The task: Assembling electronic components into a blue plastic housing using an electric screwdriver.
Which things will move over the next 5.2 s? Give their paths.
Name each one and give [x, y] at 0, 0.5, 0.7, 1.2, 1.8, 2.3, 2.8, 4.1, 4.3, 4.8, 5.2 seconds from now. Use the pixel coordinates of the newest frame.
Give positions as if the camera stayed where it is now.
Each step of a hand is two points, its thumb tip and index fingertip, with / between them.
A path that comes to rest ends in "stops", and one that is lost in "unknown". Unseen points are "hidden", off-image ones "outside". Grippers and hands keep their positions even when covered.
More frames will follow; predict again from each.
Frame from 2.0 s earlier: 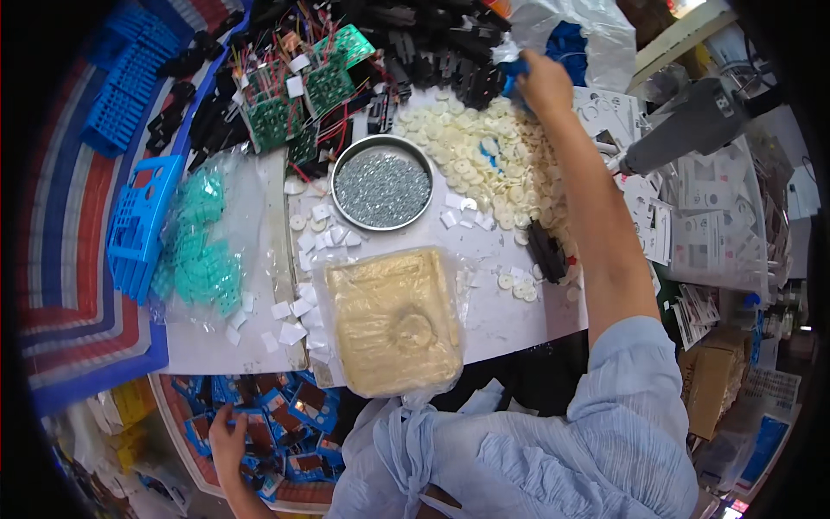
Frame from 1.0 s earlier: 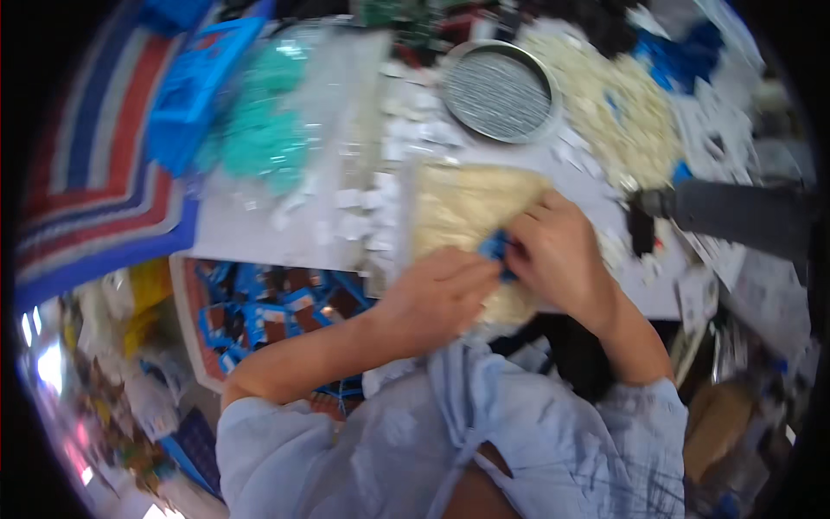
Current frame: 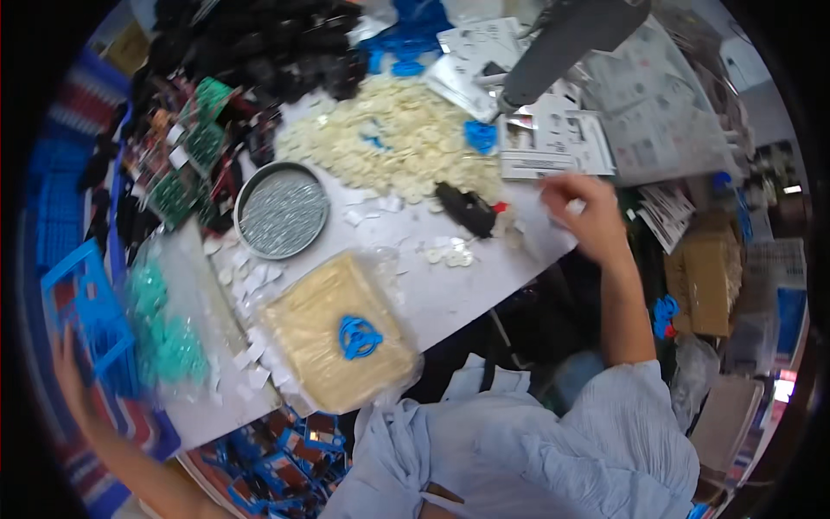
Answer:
blue plastic housing panel: [88, 309] [216, 334] [239, 343] [297, 321] [292, 322] [290, 330] [286, 340] [271, 340] [288, 355] [317, 358] [321, 331]
white printed faceplate: [555, 143] [568, 158] [591, 158] [303, 347] [277, 349] [280, 371] [278, 380] [264, 374] [279, 384] [299, 397] [304, 375]
left hand: [68, 332]/[72, 324] [176, 384]/[177, 363] [201, 390]/[199, 367] [262, 365]/[264, 328] [253, 366]/[227, 331] [269, 382]/[219, 356] [266, 405]/[214, 379] [231, 400]/[211, 374] [245, 407]/[228, 386] [234, 391]/[257, 388] [220, 373]/[252, 367]
right hand: [543, 202]/[536, 189] [548, 110]/[562, 94] [606, 102]/[607, 91] [335, 325]/[327, 269] [322, 329]/[302, 286] [317, 375]/[294, 316] [324, 381]/[293, 332] [321, 390]/[298, 342] [315, 356]/[297, 332] [347, 351]/[324, 330] [363, 318]/[341, 299]

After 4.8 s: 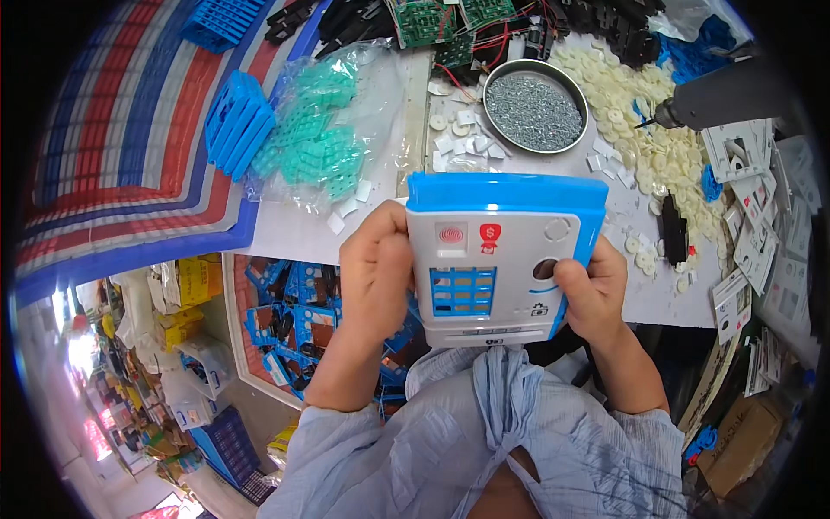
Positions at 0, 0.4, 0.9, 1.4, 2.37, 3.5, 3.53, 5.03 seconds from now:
blue plastic housing panel: [503, 253] [535, 234] [591, 185] [519, 252] [516, 245] stops
white printed faceplate: [493, 278] [524, 259] [574, 207] [516, 244] [516, 223] [514, 215] stops
gray electric screwdriver: [729, 96] [729, 96] [729, 96] [729, 96] [729, 96] [729, 96] [729, 96] [754, 224]
left hand: [413, 225]/[432, 239] [422, 196]/[454, 215] [452, 214]/[444, 232] [483, 232]/[454, 173] [493, 284]/[519, 255] [502, 293]/[531, 271] [503, 293]/[531, 270] [512, 289]/[537, 267]
right hand: [559, 267]/[539, 234] [603, 250]/[577, 219] [621, 260]/[613, 227] [557, 283]/[566, 233] [634, 248]/[635, 234] [547, 266]/[560, 271] [547, 267]/[560, 271] unknown

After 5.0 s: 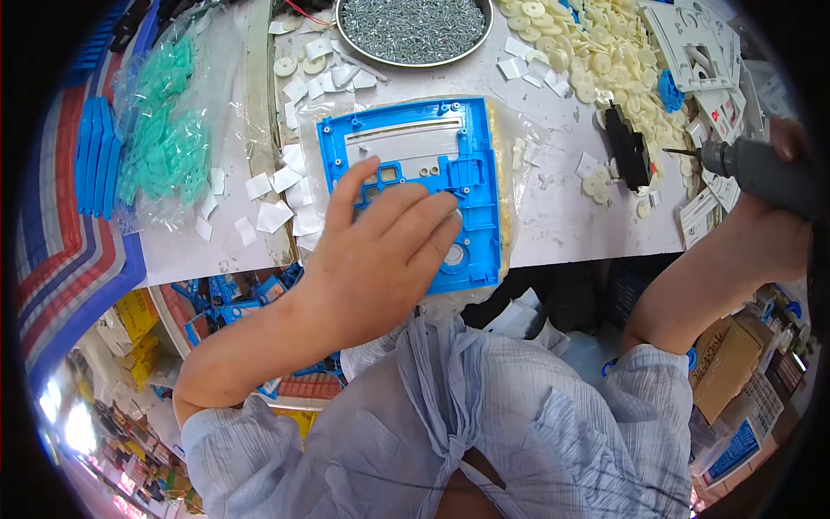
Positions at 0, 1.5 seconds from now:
gray electric screwdriver: [774, 173] [704, 375]
left hand: [422, 255]/[448, 222] [463, 275]/[466, 268]

